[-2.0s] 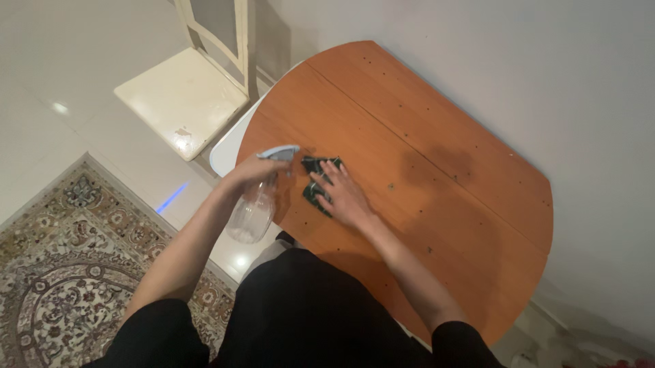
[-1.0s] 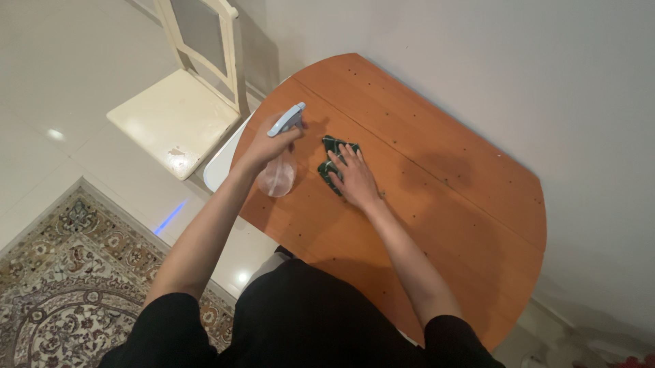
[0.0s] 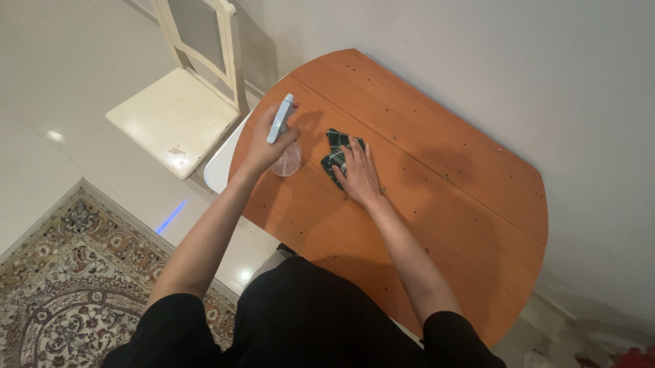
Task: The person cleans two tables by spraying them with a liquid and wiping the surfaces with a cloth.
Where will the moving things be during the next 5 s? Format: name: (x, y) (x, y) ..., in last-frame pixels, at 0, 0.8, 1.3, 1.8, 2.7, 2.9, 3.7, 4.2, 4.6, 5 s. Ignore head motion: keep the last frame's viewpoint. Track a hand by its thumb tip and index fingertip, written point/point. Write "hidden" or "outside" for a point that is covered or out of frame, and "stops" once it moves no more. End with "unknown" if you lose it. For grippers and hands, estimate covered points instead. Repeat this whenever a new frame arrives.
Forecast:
clear spray bottle with pale blue trigger: (285, 150) (280, 144) (280, 144) (280, 144) (275, 147) (275, 148) (318, 157) (356, 178) (378, 197) (390, 216)
green plaid cloth: (343, 155) (343, 153) (345, 160) (345, 160) (345, 160) (345, 160) (345, 160) (345, 160) (345, 160) (358, 167)
left hand: (297, 131)/(295, 107) (300, 139)/(276, 91) (264, 160)/(220, 100) (231, 165)/(181, 115) (215, 158)/(170, 116) (221, 155)/(178, 114) (269, 138)/(239, 90) (317, 143)/(299, 94) (353, 153)/(344, 105) (377, 172)/(380, 137)
right hand: (334, 166)/(344, 145) (334, 168)/(347, 139) (302, 157)/(329, 111) (265, 155)/(300, 95) (261, 130)/(283, 95) (263, 133)/(282, 97) (316, 116)/(320, 102) (354, 129)/(355, 125) (386, 146)/(382, 140) (399, 165)/(392, 162)

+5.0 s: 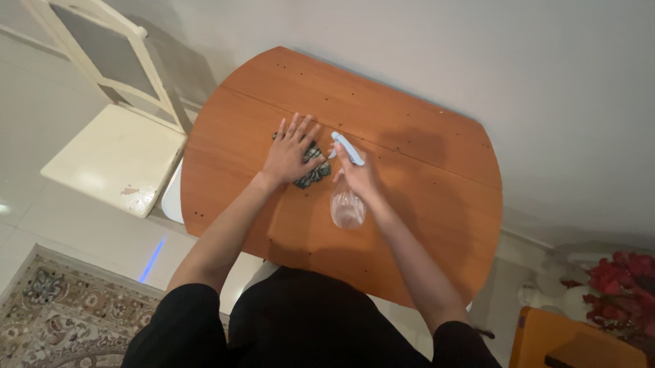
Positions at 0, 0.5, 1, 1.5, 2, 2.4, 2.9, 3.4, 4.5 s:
clear spray bottle with pale blue trigger: (348, 197) (357, 220) (368, 239) (373, 242) (365, 243) (370, 245) (371, 241) stops
green plaid cloth: (305, 159) (306, 158) (290, 167) (280, 197) (296, 187) (312, 157) (308, 175) (292, 215) (325, 149)
left hand: (323, 159)/(316, 124) (324, 168)/(325, 150) (305, 172)/(302, 151) (294, 204)/(294, 183) (312, 197)/(312, 178) (328, 166)/(327, 146) (324, 183)/(323, 164) (304, 231)/(303, 213) (337, 158)/(338, 145)
right hand: (339, 146)/(333, 145) (344, 170)/(335, 169) (349, 187)/(340, 195) (356, 188)/(348, 195) (358, 192)/(348, 194) (363, 189)/(349, 190) (362, 183)/(354, 195) (366, 185)/(358, 196) (371, 179)/(360, 186)

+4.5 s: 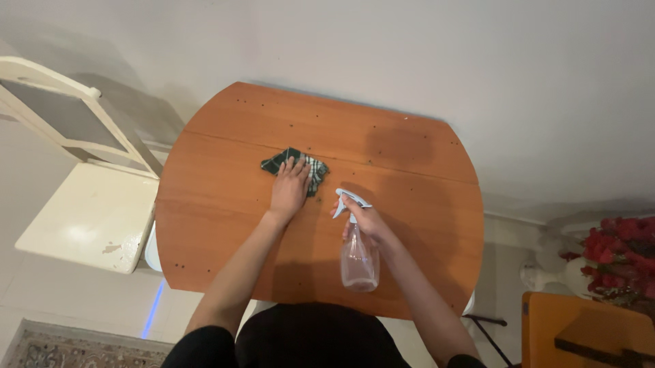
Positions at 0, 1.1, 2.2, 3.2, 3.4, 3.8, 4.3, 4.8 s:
clear spray bottle with pale blue trigger: (358, 251) (359, 250) (365, 249) (366, 248) (368, 248) (370, 249) stops
green plaid cloth: (296, 170) (296, 224) (299, 196) (304, 210) (310, 195) (316, 167) (312, 201) (302, 241)
left hand: (309, 177)/(308, 165) (310, 237)/(309, 221) (313, 206)/(311, 193) (318, 221)/(317, 207) (323, 205)/(322, 192) (330, 174)/(328, 163) (325, 210)/(324, 197) (313, 255)/(313, 240)
right hand: (346, 195)/(336, 203) (351, 193)/(344, 194) (358, 192)/(349, 193) (358, 192)/(349, 198) (361, 193)/(352, 199) (365, 192)/(357, 200) (368, 189)/(360, 195) (367, 189)/(361, 202)

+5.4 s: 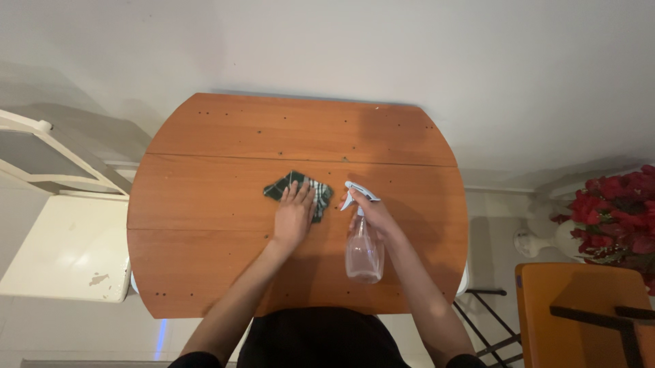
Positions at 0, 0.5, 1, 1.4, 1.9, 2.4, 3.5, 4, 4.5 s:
clear spray bottle with pale blue trigger: (363, 243) (365, 244) (367, 241) (365, 241) (369, 240) (372, 241) (371, 242) (374, 241) (378, 242)
green plaid cloth: (300, 194) (303, 178) (304, 240) (308, 231) (315, 189) (316, 175) (315, 236) (319, 201) (323, 168)
left hand: (313, 202)/(311, 188) (317, 185)/(315, 173) (317, 257)/(317, 240) (320, 247)/(320, 230) (328, 200)/(327, 186) (330, 184)/(328, 171) (328, 251)/(329, 235) (332, 213)/(332, 198) (336, 175)/(335, 163)
right hand: (352, 188)/(345, 191) (354, 189)/(348, 188) (357, 187)/(352, 197) (355, 188)/(349, 192) (362, 187)/(353, 191) (365, 187)/(358, 190) (363, 189)/(356, 196) (366, 188)/(358, 189) (371, 188)/(365, 187)

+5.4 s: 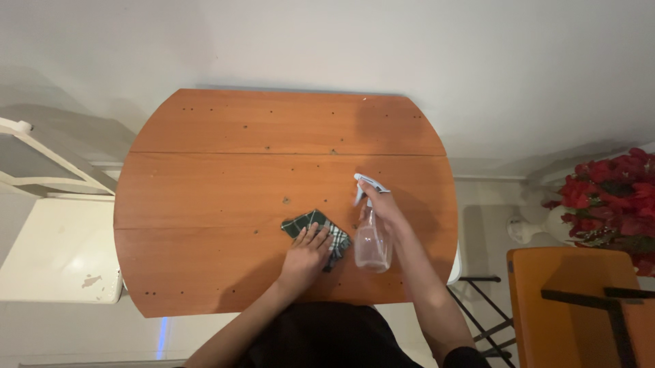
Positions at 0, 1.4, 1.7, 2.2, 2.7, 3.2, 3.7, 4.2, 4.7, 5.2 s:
clear spray bottle with pale blue trigger: (372, 234) (383, 234) (381, 229) (380, 232) (383, 234) (386, 236) (386, 234) (384, 235) (388, 237) (391, 240)
green plaid cloth: (316, 235) (324, 179) (326, 217) (329, 219) (331, 183) (333, 164) (335, 212) (338, 222) (340, 187) (341, 163)
left hand: (329, 251)/(330, 236) (337, 189)/(337, 176) (336, 231)/(338, 218) (340, 233)/(343, 219) (344, 195)/(344, 181) (346, 174)/(345, 161) (345, 226)/(347, 212) (349, 237)/(352, 223) (352, 198)/(352, 186) (354, 173)/(353, 161)
right hand: (362, 181)/(356, 188) (375, 179)/(367, 185) (373, 175)/(369, 188) (372, 178)/(364, 183) (377, 181)/(369, 184) (378, 182)/(370, 184) (380, 181)/(373, 188) (378, 181)/(370, 187) (384, 182)/(375, 190) (386, 187)/(378, 190)

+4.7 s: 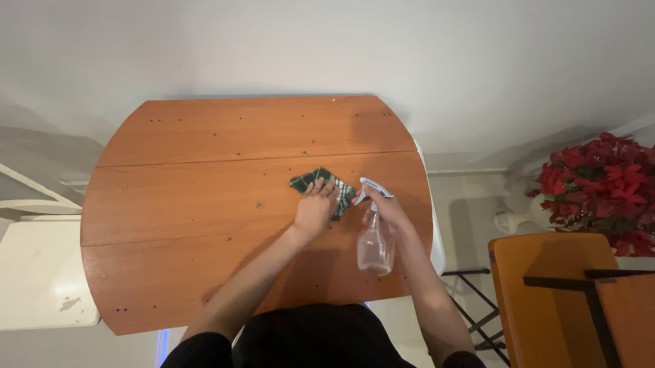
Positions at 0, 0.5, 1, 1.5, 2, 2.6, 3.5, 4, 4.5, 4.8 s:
clear spray bottle with pale blue trigger: (375, 237) (378, 240) (378, 234) (377, 235) (381, 236) (384, 236) (391, 240) stops
green plaid cloth: (323, 191) (323, 167) (324, 205) (332, 223) (332, 181) (332, 173) (337, 223) (338, 182) (339, 162) (341, 192)
left hand: (336, 201)/(335, 189) (336, 176)/(335, 164) (337, 216)/(337, 202) (344, 236)/(345, 222) (344, 190)/(343, 178) (343, 183)/(344, 171) (346, 238)/(350, 225) (349, 194)/(351, 181) (350, 172)/(352, 160) (351, 204)/(355, 192)
right hand: (366, 183)/(358, 192) (368, 187)/(361, 191) (370, 182)/(365, 185) (368, 182)/(365, 190) (375, 183)/(368, 192) (379, 183)/(371, 191) (382, 185)/(378, 197) (390, 187)/(382, 193) (391, 187)/(384, 194) (394, 188)/(388, 195)

